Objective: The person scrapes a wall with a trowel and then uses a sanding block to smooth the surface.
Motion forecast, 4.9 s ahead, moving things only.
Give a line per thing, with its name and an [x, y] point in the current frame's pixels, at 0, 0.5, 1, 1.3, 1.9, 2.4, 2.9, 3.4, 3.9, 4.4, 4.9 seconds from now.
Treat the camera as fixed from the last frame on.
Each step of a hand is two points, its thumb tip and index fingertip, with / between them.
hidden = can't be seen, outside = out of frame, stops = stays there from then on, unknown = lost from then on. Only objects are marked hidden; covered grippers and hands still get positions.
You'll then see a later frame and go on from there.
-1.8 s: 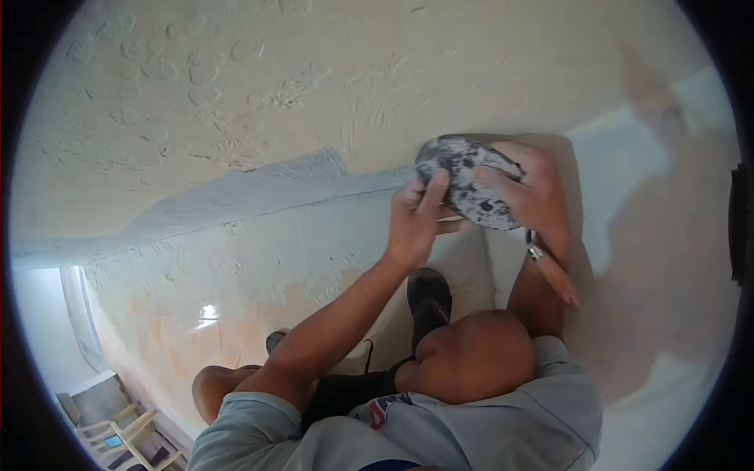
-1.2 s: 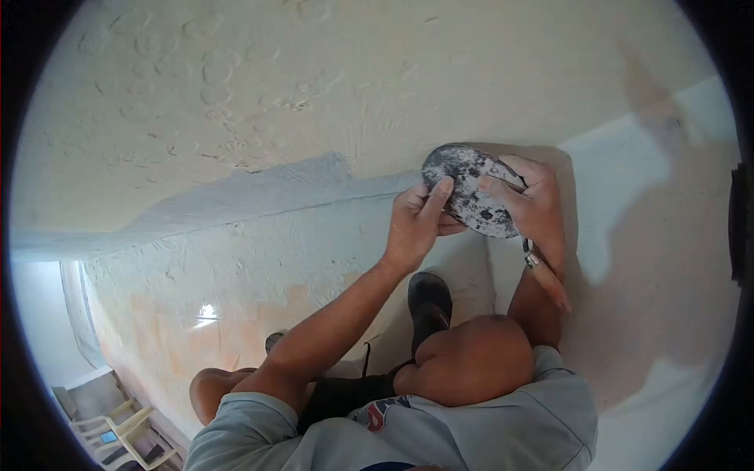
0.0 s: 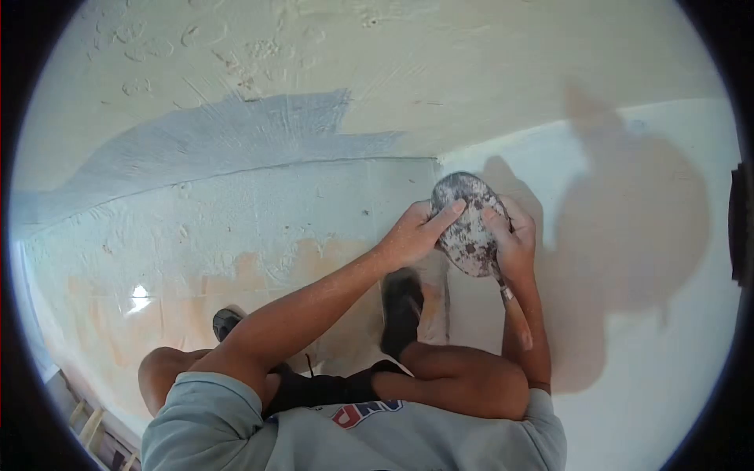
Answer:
oval metal trowel with wooden handle: [471, 231] [467, 219] [465, 194] [476, 199] [472, 196] [452, 185] [449, 188] [461, 197] [429, 181] [410, 173] [407, 176]
left hand: [460, 204]/[465, 227] [458, 196]/[457, 206] [456, 174]/[450, 172] [473, 179]/[462, 176] [463, 176]/[457, 172] [442, 167]/[439, 162] [433, 170]/[430, 169] [438, 176]/[434, 175] [410, 166]/[412, 166] [386, 160]/[392, 160] [389, 162]/[391, 161]
right hand: [484, 212]/[480, 208] [477, 203]/[471, 196] [484, 189]/[478, 171] [493, 189]/[493, 167] [496, 193]/[494, 171] [478, 180]/[476, 155] [475, 187]/[471, 163] [482, 192]/[475, 168] [452, 173]/[451, 147] [432, 168]/[431, 142] [435, 171]/[432, 144]

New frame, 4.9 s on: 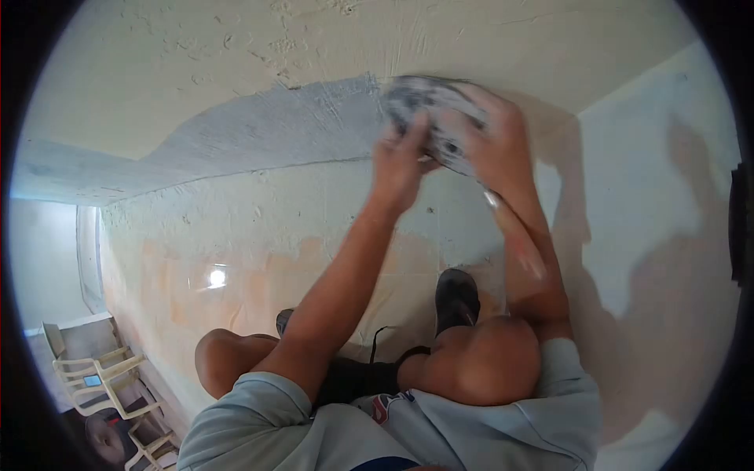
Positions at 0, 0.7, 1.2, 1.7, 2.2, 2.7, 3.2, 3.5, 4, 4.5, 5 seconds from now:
oval metal trowel with wooden handle: [439, 128] [444, 139] [424, 121] [489, 134] [493, 138] [513, 146] [507, 148] [439, 126] [411, 127] [383, 123] [369, 117]
left hand: [423, 119]/[431, 122] [428, 116]/[433, 122] [412, 107]/[429, 115] [473, 119]/[481, 122] [478, 121]/[484, 129] [497, 126]/[500, 137] [489, 123]/[494, 128] [421, 110]/[436, 113] [395, 112]/[407, 117] [370, 111]/[386, 116] [359, 111]/[378, 113]
right hand: [455, 113]/[453, 93] [465, 120]/[464, 102] [445, 110]/[450, 89] [507, 119]/[505, 101] [509, 124]/[508, 103] [529, 134]/[528, 118] [521, 133]/[519, 116] [458, 113]/[457, 94] [426, 113]/[427, 95] [399, 109]/[403, 94] [385, 108]/[385, 88]

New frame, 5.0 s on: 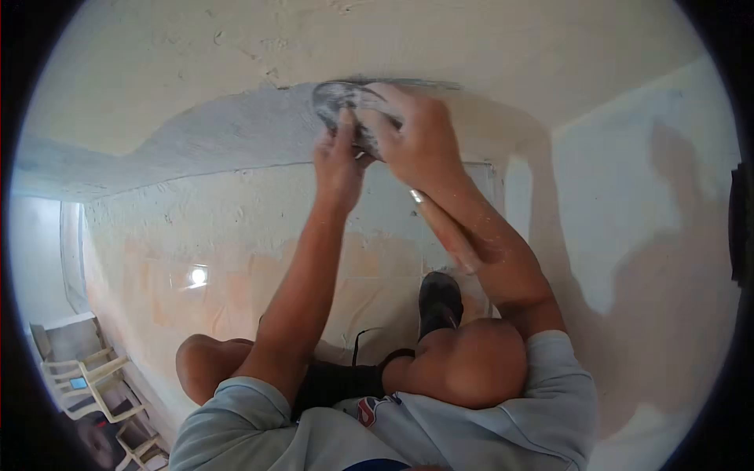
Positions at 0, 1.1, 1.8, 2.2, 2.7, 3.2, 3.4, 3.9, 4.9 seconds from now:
oval metal trowel with wooden handle: [358, 120] [467, 140] [487, 138] [491, 142] [459, 135] [465, 145] [403, 118] [447, 127] [430, 92]
left hand: [348, 113]/[367, 116] [456, 122]/[464, 132] [472, 120]/[473, 133] [473, 129]/[475, 144] [446, 117]/[454, 129] [444, 125]/[448, 140] [390, 109]/[405, 120] [429, 114]/[444, 133] [432, 96]/[473, 108]
right hand: [375, 112]/[375, 91] [489, 134]/[489, 116] [506, 129]/[504, 112] [508, 136]/[508, 119] [485, 124]/[486, 107] [483, 133]/[482, 116] [421, 113]/[421, 92] [459, 124]/[458, 104] [428, 103]/[419, 88]

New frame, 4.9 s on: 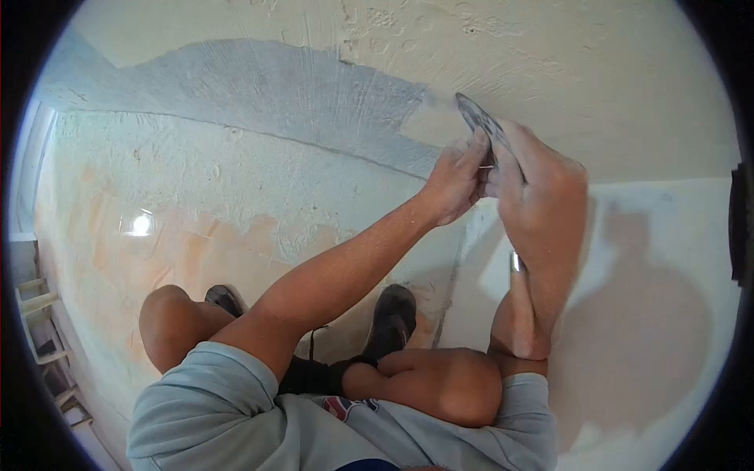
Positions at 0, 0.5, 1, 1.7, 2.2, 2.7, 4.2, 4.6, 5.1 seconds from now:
oval metal trowel with wooden handle: [488, 130] [480, 136] [484, 138] [465, 121] [435, 114] [477, 194] [479, 166] [482, 173] [496, 179]
left hand: [478, 130]/[505, 152] [477, 140]/[498, 157] [469, 131]/[491, 151] [452, 122]/[481, 148] [431, 122]/[468, 141] [452, 162]/[470, 169] [476, 137]/[478, 154] [479, 139]/[476, 156] [487, 147]/[484, 162]
right hand: [502, 144]/[497, 128] [499, 159]/[496, 138] [503, 160]/[499, 133] [486, 145]/[480, 130] [470, 136]/[461, 122] [498, 191]/[498, 185] [501, 165]/[503, 159] [501, 162]/[503, 158] [512, 173]/[517, 165]

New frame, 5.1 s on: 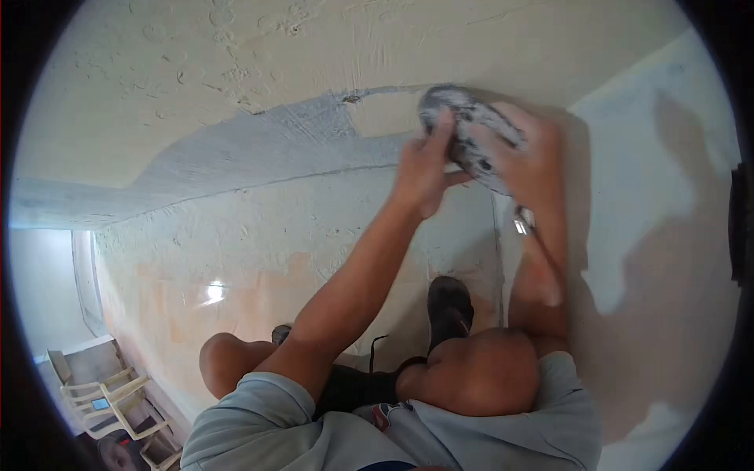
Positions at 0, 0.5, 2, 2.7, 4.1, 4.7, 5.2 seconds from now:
oval metal trowel with wooden handle: [471, 142] [491, 157] [499, 155] [497, 156] [332, 127] [530, 165] [501, 155]
left hand: [444, 112]/[459, 127] [467, 121]/[482, 134] [474, 118]/[483, 137] [475, 121]/[484, 138] [309, 128]/[343, 121] [504, 135]/[514, 150] [469, 126]/[485, 141]
right hand: [478, 129]/[484, 116] [502, 144]/[505, 136] [509, 141]/[514, 135] [509, 142]/[516, 139] [338, 124]/[342, 111] [544, 155]/[548, 140] [513, 141]/[518, 128]

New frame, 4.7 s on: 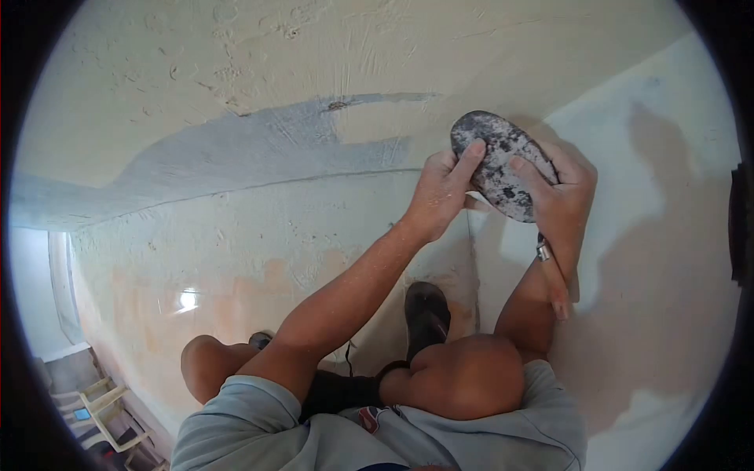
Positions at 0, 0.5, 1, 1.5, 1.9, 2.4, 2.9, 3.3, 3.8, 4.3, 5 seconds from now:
oval metal trowel with wooden handle: [504, 171] [477, 162] [410, 152] [359, 142] [481, 162] [340, 143] [471, 154] [410, 142] [472, 156] [407, 156] [375, 146]
left hand: [480, 143]/[489, 157] [446, 135]/[461, 149] [380, 140]/[399, 152] [335, 135]/[357, 136] [451, 131]/[467, 147] [320, 141]/[349, 144] [434, 130]/[450, 144] [379, 126]/[400, 132] [438, 126]/[454, 137] [374, 146]/[404, 152] [347, 140]/[382, 140]
right hand: [518, 162]/[522, 147] [489, 148]/[493, 136] [422, 144]/[427, 130] [369, 140]/[376, 124] [494, 148]/[498, 137] [352, 144]/[357, 127] [477, 142]/[484, 129] [424, 134]/[428, 122] [480, 150]/[483, 132] [417, 155]/[418, 143] [389, 147]/[392, 132]

